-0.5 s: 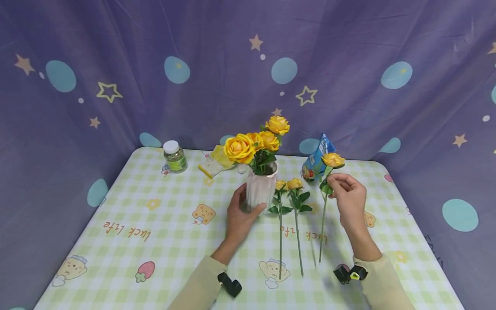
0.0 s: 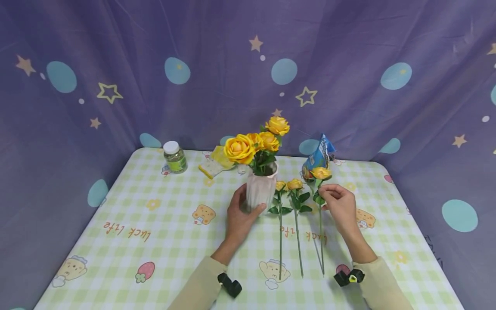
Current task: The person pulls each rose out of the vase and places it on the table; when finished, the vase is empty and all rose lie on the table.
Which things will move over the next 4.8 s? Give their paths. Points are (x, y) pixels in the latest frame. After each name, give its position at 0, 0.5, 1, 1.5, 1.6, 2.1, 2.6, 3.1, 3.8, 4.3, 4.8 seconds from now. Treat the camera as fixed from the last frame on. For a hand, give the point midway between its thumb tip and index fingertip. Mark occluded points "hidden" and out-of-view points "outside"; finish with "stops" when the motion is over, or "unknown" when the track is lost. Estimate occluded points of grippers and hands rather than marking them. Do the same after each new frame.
yellow rose: (319, 195) (315, 200) (312, 205) stops
right hand: (314, 188) (311, 195) (309, 198) (309, 199) (309, 199) (314, 195) (318, 189) (319, 187) (316, 189) (296, 190) (269, 187)

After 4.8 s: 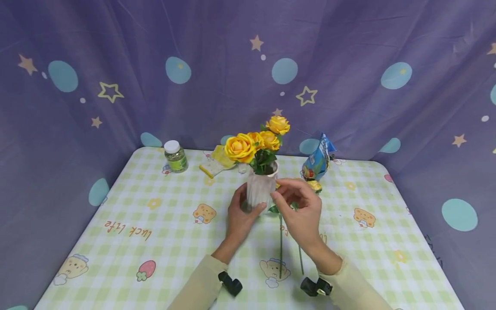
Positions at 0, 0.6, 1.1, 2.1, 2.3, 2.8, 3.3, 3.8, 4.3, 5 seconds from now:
yellow rose with light green leaves: (243, 152) (243, 152) (243, 152) (251, 151) (254, 151) (271, 150) (288, 146) (293, 144) (300, 142) (330, 132)
right hand: (270, 186) (254, 173) (248, 168) (250, 163) (250, 163) (259, 156) (268, 147) (273, 145) (280, 146) (306, 135)

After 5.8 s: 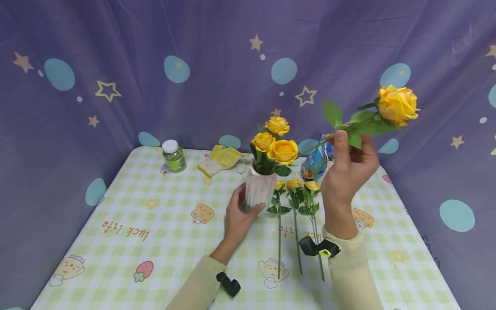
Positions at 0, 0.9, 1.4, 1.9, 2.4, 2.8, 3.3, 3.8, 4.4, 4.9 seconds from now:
yellow rose with light green leaves: (361, 126) (387, 128) (355, 140) (344, 155) (342, 168) (345, 178) (341, 187) (336, 200) (328, 208) (329, 207)
right hand: (334, 127) (361, 130) (341, 144) (334, 162) (338, 174) (342, 180) (339, 188) (335, 200) (328, 207) (327, 207)

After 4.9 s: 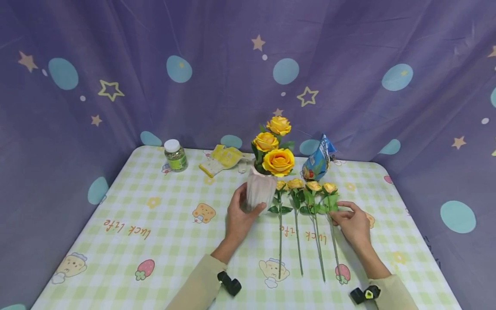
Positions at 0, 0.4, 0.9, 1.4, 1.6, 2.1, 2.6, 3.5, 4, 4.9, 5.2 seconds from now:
yellow rose: (278, 163) (278, 163) (278, 163) (278, 163) (278, 163) (278, 163) (278, 163) (278, 163) (278, 163) (286, 155) (299, 153)
right hand: (328, 208) (330, 207) (336, 203) (335, 195) (335, 194) (325, 192) (312, 196) (285, 189) (277, 182) (277, 169) (286, 162)

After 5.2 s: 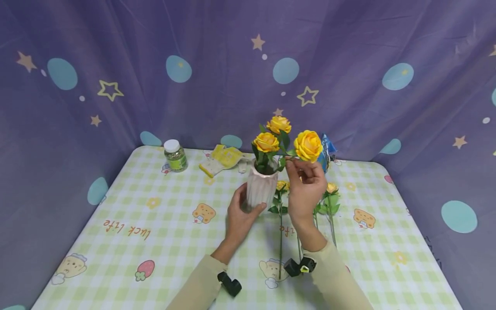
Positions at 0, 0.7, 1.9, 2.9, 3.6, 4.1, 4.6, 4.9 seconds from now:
yellow rose: (299, 152) (327, 145) (369, 140) (382, 142) (366, 154) (357, 172) (358, 187) (357, 193)
right hand: (286, 162) (314, 152) (357, 144) (374, 145) (360, 156) (353, 173) (354, 188) (352, 193)

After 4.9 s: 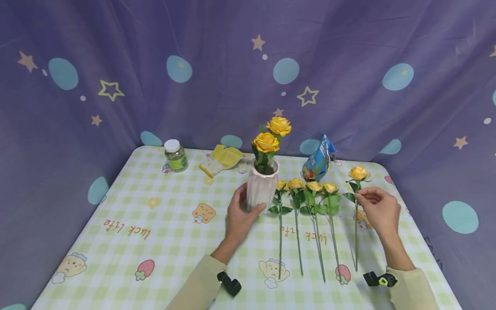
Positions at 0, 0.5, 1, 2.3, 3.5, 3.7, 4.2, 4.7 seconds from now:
yellow rose: (357, 194) (352, 202) (349, 207) stops
right hand: (352, 193) (346, 203) (343, 207) (348, 203) (355, 189) (348, 189) (318, 191) (295, 188)

